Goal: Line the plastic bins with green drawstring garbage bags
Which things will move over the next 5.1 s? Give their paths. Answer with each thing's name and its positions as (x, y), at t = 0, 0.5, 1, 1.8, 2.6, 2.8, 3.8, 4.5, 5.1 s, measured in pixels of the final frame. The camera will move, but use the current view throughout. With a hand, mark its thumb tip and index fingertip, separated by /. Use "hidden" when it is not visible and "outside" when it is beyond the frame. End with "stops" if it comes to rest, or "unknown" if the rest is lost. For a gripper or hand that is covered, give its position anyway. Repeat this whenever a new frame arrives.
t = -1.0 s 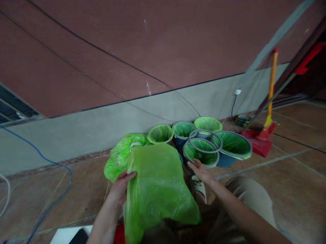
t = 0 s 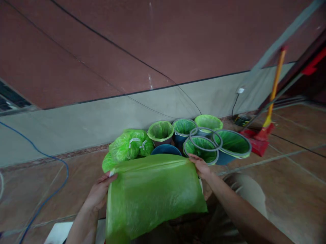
green drawstring garbage bag: (154, 193) (165, 165) (169, 142) (171, 164) (149, 193) (148, 194) (165, 159) (169, 161) (173, 160)
left hand: (120, 177)/(119, 173) (125, 155)/(118, 142) (125, 152)/(127, 146) (111, 144)/(111, 151) (110, 188)/(121, 188) (111, 200)/(119, 192) (167, 158)/(165, 149) (158, 155)/(161, 149) (162, 151)/(166, 151)

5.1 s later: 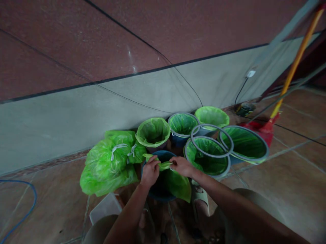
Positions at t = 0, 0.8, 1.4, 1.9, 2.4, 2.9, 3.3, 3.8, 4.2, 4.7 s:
green drawstring garbage bag: (173, 178) (165, 182) (168, 184) (168, 184) (170, 185) (170, 180) (164, 181) (165, 180) (165, 182) (167, 185)
left hand: (156, 165)/(162, 163) (157, 171)/(155, 164) (150, 174)/(151, 161) (149, 165)/(151, 166) (158, 163)/(159, 162) (141, 168)/(146, 165) (143, 165)/(143, 162) (142, 163)/(145, 162) (148, 165)/(149, 158) (151, 162)/(153, 161)
right hand: (171, 166)/(169, 164) (171, 172)/(169, 172) (174, 171)/(169, 162) (175, 158)/(175, 161) (166, 162)/(164, 161) (180, 153)/(179, 155) (179, 161)/(176, 154) (172, 155)/(172, 159) (170, 157)/(167, 158) (166, 162)/(163, 157)

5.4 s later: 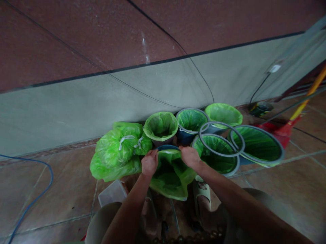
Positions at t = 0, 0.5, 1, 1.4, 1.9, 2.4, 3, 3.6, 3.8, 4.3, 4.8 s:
green drawstring garbage bag: (172, 175) (173, 176) (176, 177) (176, 175) (177, 177) (174, 169) (174, 175) (179, 176) (178, 173) (172, 169) (176, 166)
left hand: (156, 154)/(157, 150) (156, 154)/(157, 154) (159, 158)/(160, 155) (148, 156)/(150, 153) (157, 157)/(159, 155) (144, 160)/(147, 158) (155, 155)/(158, 150) (163, 161)/(164, 159) (156, 161)/(158, 157) (150, 157)/(151, 154) (141, 158)/(143, 156)
right hand: (182, 152)/(179, 150) (182, 160)/(179, 148) (178, 149)/(176, 151) (192, 157)/(190, 154) (174, 150)/(173, 152) (197, 144)/(195, 145) (175, 155)/(171, 144) (170, 152)/(167, 152) (176, 147)/(172, 147) (177, 156)/(178, 141) (188, 143)/(185, 140)

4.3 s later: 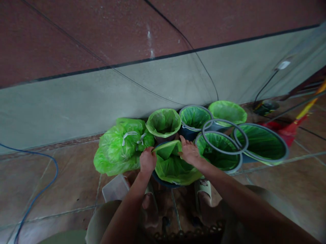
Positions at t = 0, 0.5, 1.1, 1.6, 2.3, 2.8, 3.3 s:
green drawstring garbage bag: (175, 165) (178, 162) (182, 165) (178, 160) (175, 166) (176, 172) (172, 168)
left hand: (153, 152)/(154, 149) (145, 154)/(146, 152) (160, 156)/(162, 152) (145, 154)/(147, 151) (148, 158)/(151, 155) (168, 161)/(166, 146) (154, 149)/(156, 148)
right hand: (180, 153)/(181, 138) (191, 140)/(189, 137) (175, 149)/(172, 150) (194, 141)/(192, 143) (183, 145)/(182, 149) (176, 150)/(173, 152) (183, 151)/(181, 149)

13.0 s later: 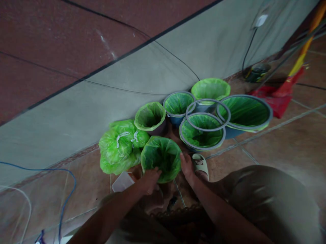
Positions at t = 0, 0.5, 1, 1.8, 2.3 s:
left hand: (155, 186)/(162, 174) (178, 156)/(178, 154) (172, 161)/(171, 160) (166, 145)/(168, 146) (161, 147)/(160, 149)
right hand: (182, 154)/(182, 152) (182, 152)/(179, 152) (178, 159)/(179, 152) (173, 142)/(171, 140) (172, 142)/(173, 138)

